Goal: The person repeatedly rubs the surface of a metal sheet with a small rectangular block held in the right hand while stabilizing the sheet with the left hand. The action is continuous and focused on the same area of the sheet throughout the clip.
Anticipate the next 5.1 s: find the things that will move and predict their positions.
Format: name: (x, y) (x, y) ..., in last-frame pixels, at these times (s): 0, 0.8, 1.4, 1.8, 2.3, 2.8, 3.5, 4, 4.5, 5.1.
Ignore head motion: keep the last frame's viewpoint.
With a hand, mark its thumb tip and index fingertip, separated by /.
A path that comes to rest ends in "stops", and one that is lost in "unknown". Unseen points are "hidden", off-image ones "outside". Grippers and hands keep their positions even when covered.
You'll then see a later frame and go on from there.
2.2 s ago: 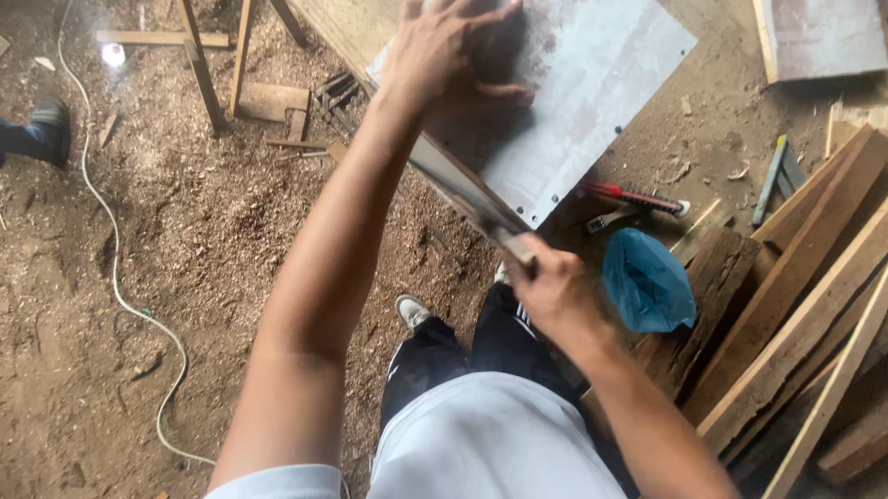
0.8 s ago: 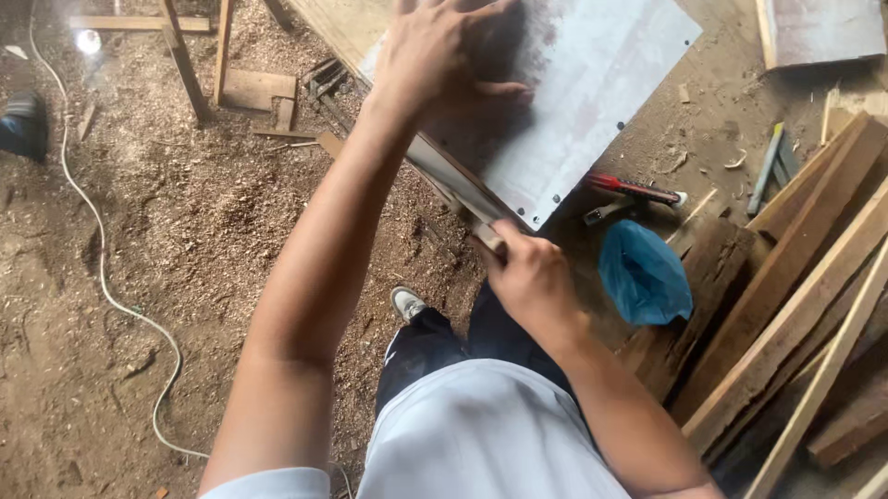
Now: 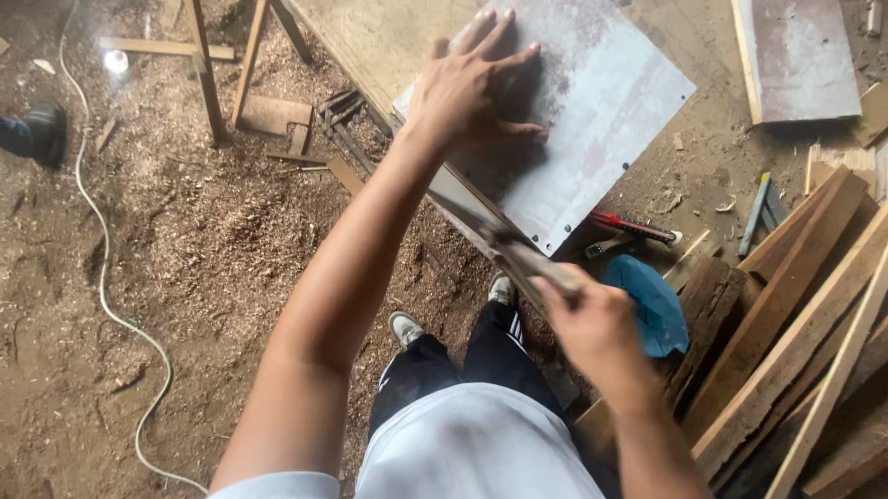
wooden-handled hand saw: (523, 258) (515, 274) (528, 266) (548, 274) (550, 273) (555, 277) (513, 261) (521, 258) (516, 259) (518, 272)
right hand: (532, 278)/(536, 268) (526, 297)/(531, 287) (537, 288)/(542, 279) (557, 296)/(556, 279) (562, 299)/(562, 284) (560, 302)/(558, 287) (526, 287)/(532, 288) (529, 280)/(535, 278) (519, 272)/(521, 259) (523, 290)/(523, 285)

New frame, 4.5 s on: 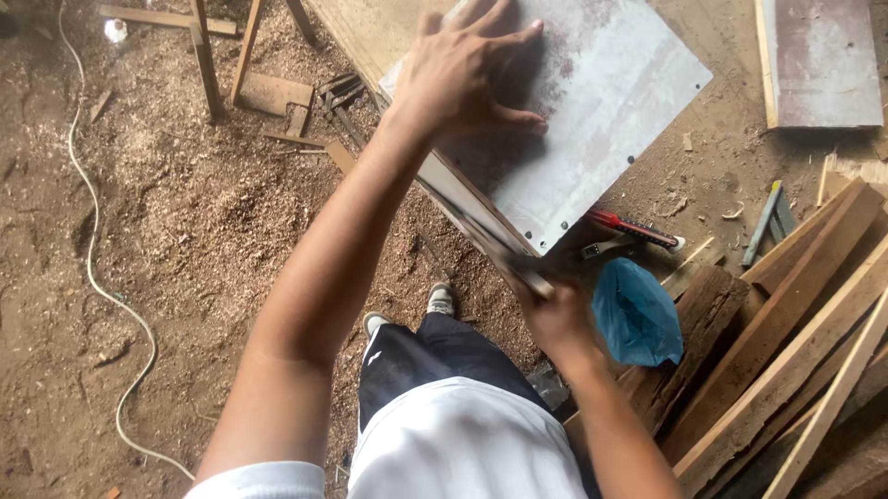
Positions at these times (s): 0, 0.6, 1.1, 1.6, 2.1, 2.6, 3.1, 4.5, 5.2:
wooden-handled hand saw: (513, 263) (515, 276) (508, 264) (531, 273) (527, 279) (535, 281) (537, 279) (550, 265) (515, 245)
right hand: (516, 277)/(518, 264) (518, 296)/(519, 290) (510, 280)/(510, 272) (538, 297)/(544, 286) (527, 291)/(532, 287) (534, 299)/(536, 290) (534, 294)/(541, 288) (561, 290)/(568, 282) (531, 269)/(535, 263)

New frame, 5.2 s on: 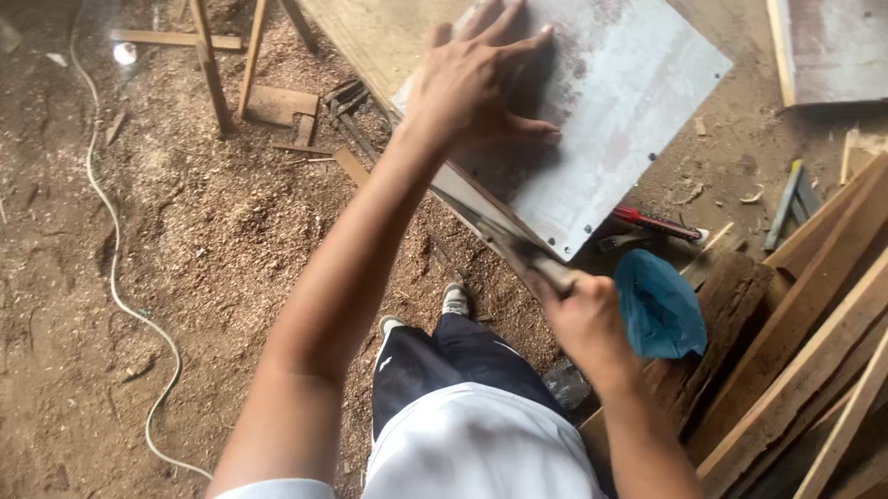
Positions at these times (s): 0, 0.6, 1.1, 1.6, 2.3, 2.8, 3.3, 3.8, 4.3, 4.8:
wooden-handled hand saw: (527, 256) (544, 272) (552, 277) (555, 283) (534, 280) (523, 281) (515, 271) (489, 289) (489, 291) (451, 222)
box of gray-white sheet panels: (569, 114) (584, 120) (582, 116) (583, 117) (581, 123) (563, 133) (561, 128) (556, 126) (555, 127) (564, 131)
left hand: (558, 153)/(560, 28) (567, 154)/(566, 33) (567, 130)/(557, 24) (545, 85)/outside (501, 55)/(563, 8) (584, 169)/(601, 66) (580, 174)/(594, 62) (578, 173)/(595, 59) (566, 129)/(583, 63) (537, 128)/(541, 39)
right hand: (543, 281)/(547, 274) (545, 290)/(560, 298) (560, 298)/(578, 309) (557, 301)/(556, 289) (537, 301)/(554, 310) (532, 309)/(539, 298) (521, 299)/(526, 298) (501, 319)/(519, 290) (496, 317)/(511, 287) (454, 243)/(472, 229)

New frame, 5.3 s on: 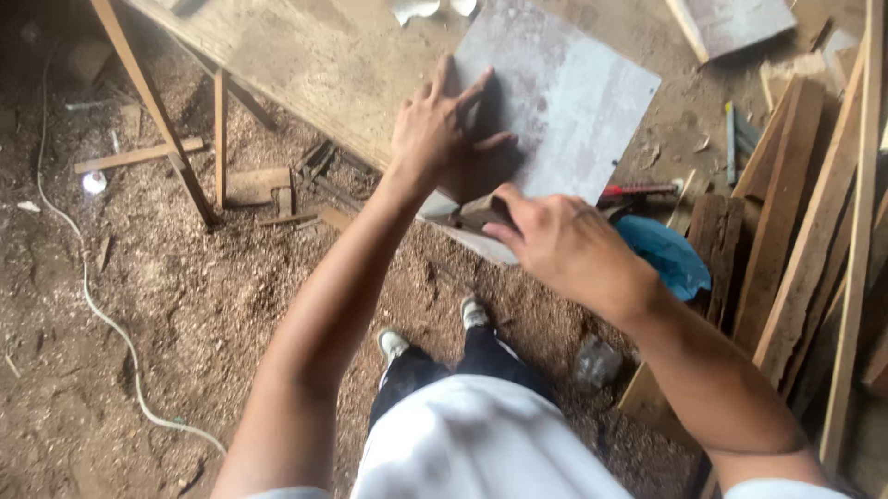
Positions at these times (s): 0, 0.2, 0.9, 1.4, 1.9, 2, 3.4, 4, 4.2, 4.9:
wooden-handled hand saw: (479, 213) (447, 225) (492, 214) (490, 210) (497, 210) (482, 213) (469, 218) (475, 236) (465, 217) (441, 216)
left hand: (510, 140)/(486, 62) (508, 142)/(488, 63) (505, 140)/(487, 58) (511, 140)/(490, 60) (511, 141)/(487, 60) (512, 143)/(487, 56) (505, 139)/(481, 54) (507, 141)/(485, 52) (502, 140)/(477, 56) (501, 132)/(471, 46)
right hand: (488, 227)/(504, 209) (456, 228)/(471, 213) (503, 229)/(517, 203) (499, 227)/(514, 198) (500, 227)/(518, 216) (490, 228)/(507, 219) (476, 230)/(488, 212) (478, 245)/(487, 227) (465, 238)/(471, 220) (447, 232)/(453, 210)

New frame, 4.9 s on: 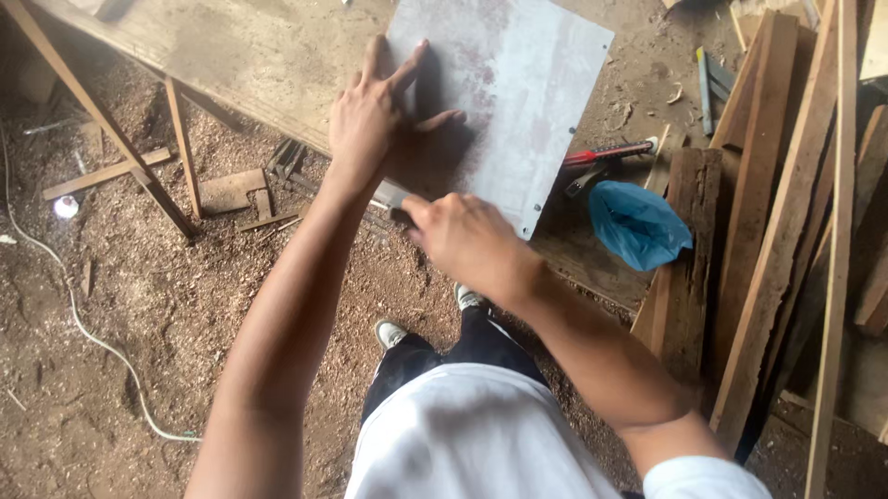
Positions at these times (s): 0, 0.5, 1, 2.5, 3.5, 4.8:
wooden-handled hand saw: (400, 213) (396, 206) (386, 199) (388, 200) (381, 205) (420, 208)
left hand: (454, 119)/(412, 33) (443, 106)/(415, 33) (453, 118)/(415, 36) (453, 119)/(416, 37) (449, 110)/(417, 37) (437, 243)/(434, 233)
right hand: (407, 229)/(411, 205) (410, 210)/(404, 195) (400, 214)/(396, 192) (395, 204)/(397, 190) (398, 205)/(403, 197) (422, 218)/(432, 201)

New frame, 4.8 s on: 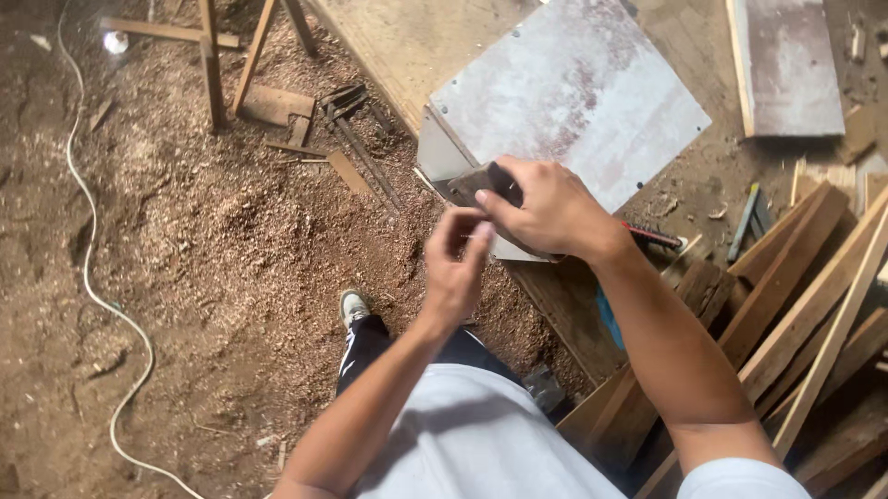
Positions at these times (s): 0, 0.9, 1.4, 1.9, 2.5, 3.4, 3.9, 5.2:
wooden-handled hand saw: (483, 187) (486, 204) (466, 157) (472, 143) (459, 165) (446, 158) (458, 179) (454, 208)
box of gray-white sheet panels: (562, 125) (532, 120) (543, 83) (562, 72) (536, 48) (538, 58) stops
left hand: (486, 226)/(483, 216) (571, 225)/(484, 197) (520, 186)/(450, 145) (508, 150)/(454, 123) (504, 177)/(484, 181) (492, 166)/(474, 196) (502, 197)/(491, 212) (486, 230)/(482, 257)
right hand: (483, 197)/(495, 186) (647, 58)/(659, 87) (653, 54)/(660, 90) (442, 50)/outside (402, 34)/(408, 12) (403, 3)/(413, 2) outside outside

